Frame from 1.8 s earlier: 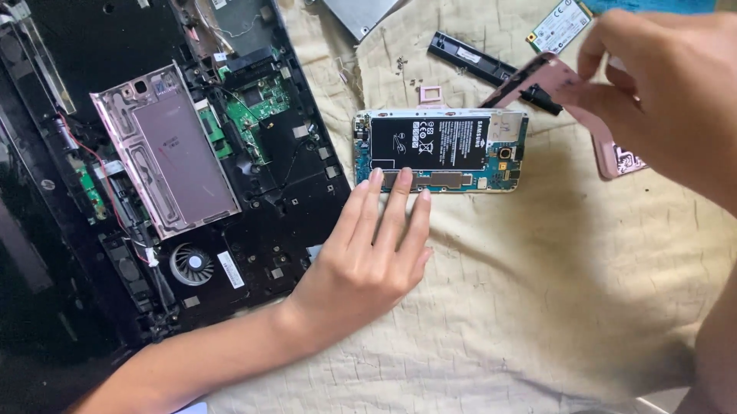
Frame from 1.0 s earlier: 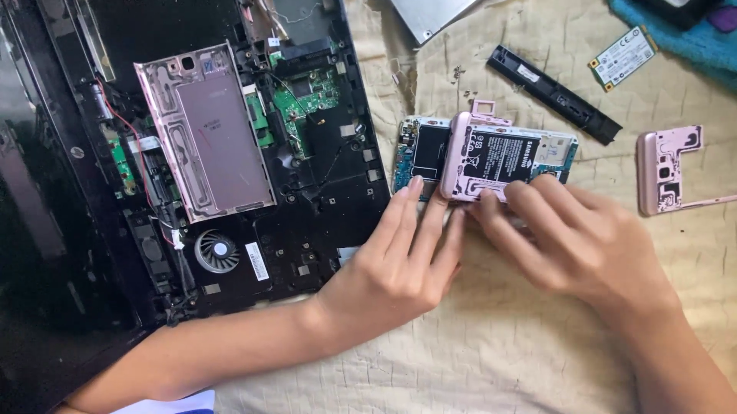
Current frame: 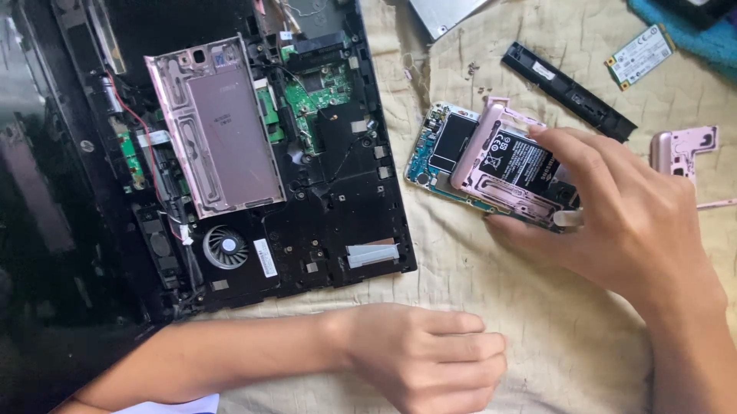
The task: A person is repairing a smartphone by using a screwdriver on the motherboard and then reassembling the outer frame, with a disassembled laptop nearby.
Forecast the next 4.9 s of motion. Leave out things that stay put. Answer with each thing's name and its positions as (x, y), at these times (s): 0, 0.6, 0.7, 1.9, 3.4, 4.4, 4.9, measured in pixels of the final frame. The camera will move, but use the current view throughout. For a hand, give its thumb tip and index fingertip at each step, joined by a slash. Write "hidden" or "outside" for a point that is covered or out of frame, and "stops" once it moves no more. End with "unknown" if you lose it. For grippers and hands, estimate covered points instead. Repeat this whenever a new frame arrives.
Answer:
opened Samsung smartphone: (495, 168) (457, 249) (455, 247) (479, 292) (488, 308) (489, 308) (492, 320)
pink bottom frame piece: (499, 164) (486, 232) (492, 233) (505, 231) (489, 263) (482, 263) (488, 285)
small white-capped screwdriver: (568, 217) (547, 315) hidden hidden (614, 268) (585, 252) (586, 260)
left hand: (488, 401)/(478, 377) (468, 329)/(496, 320) (467, 315)/(498, 297) (480, 320)/(490, 314) (481, 327)/(499, 308) (466, 279)/(500, 307) (479, 323)/(467, 343)
right hand: (493, 211)/(544, 133) (460, 319)/(526, 226) (459, 316)/(515, 221) (492, 282)/(490, 269) (533, 267)/(528, 226) (534, 249)/(521, 232) (538, 261)/(512, 249)

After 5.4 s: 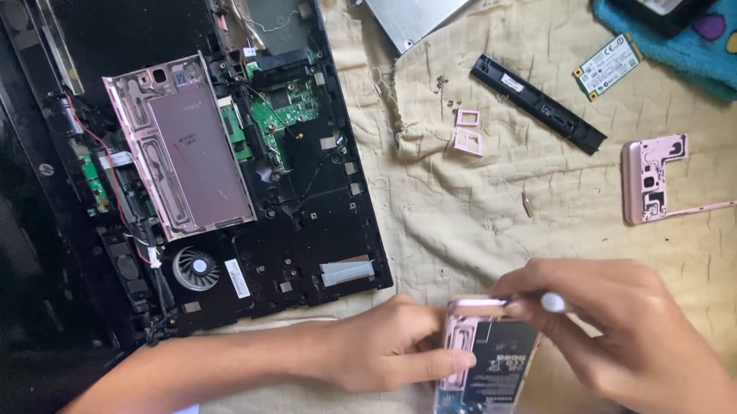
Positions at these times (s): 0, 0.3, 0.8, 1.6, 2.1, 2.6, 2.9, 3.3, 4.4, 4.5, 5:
opened Samsung smartphone: (488, 362) (483, 362) (487, 371) (478, 378) (498, 356) (499, 358) (476, 359) (468, 377) (485, 336) (486, 329) (480, 285)
pink bottom frame piece: (478, 331) (469, 344) (475, 356) (466, 361) (482, 339) (484, 331) (464, 335) (460, 351) (472, 297) (472, 290) (456, 238)
pink frame piece with camera cutout: (654, 178) (654, 178) (654, 178) (654, 178) (654, 178) (654, 178) (654, 178) (654, 178) (657, 175) (662, 166) (490, 320)
small white-capped screwdriver: (550, 302) (524, 322) (544, 338) (525, 342) (583, 323) (561, 304) (528, 304) (533, 331) (701, 183) (707, 191) (558, 392)
left hand: (465, 361)/(464, 360) (461, 339)/(446, 356) (460, 351)/(469, 363) (462, 352)/(432, 369) (464, 374)/(473, 371) (470, 371)/(421, 376) (469, 354)/(455, 358) (464, 351)/(409, 365) (452, 411)/(491, 293) (454, 399)/(482, 255) (457, 322)/(481, 253)
right hand: (511, 307)/(500, 298) (493, 328)/(472, 315) (505, 356)/(560, 355) (484, 363)/(538, 365) (533, 327)/(580, 343) (511, 306)/(543, 326) (491, 324)/(510, 331) (502, 343)/(541, 348) (628, 192)/(667, 136) (635, 158)/(667, 128) (503, 344)/(478, 312)

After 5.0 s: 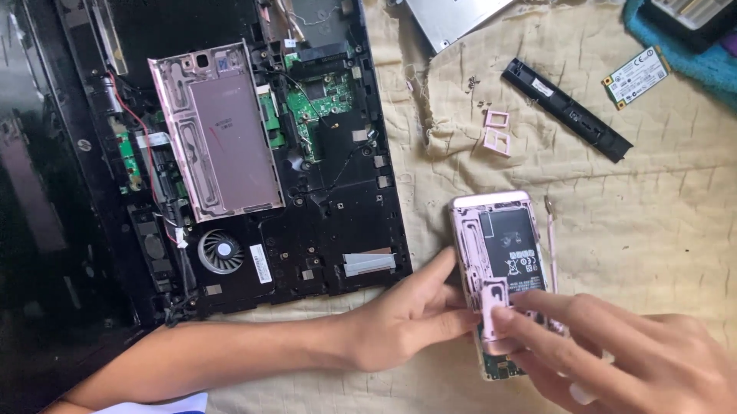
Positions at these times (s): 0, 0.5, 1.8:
opened Samsung smartphone: (502, 284) (495, 254) (494, 256)
pink bottom frame piece: (480, 236) (469, 218) (470, 222)
pink frame piece with camera cutout: (515, 316) (499, 310) (523, 319)
small white-capped screwdriver: (582, 392) (541, 394) hidden
left hand: (479, 318)/(503, 253) (479, 320)/(495, 239) (481, 335)/(487, 252)
right hand: (524, 344)/(501, 309) (513, 389)/(486, 331) (534, 362)/(510, 332)

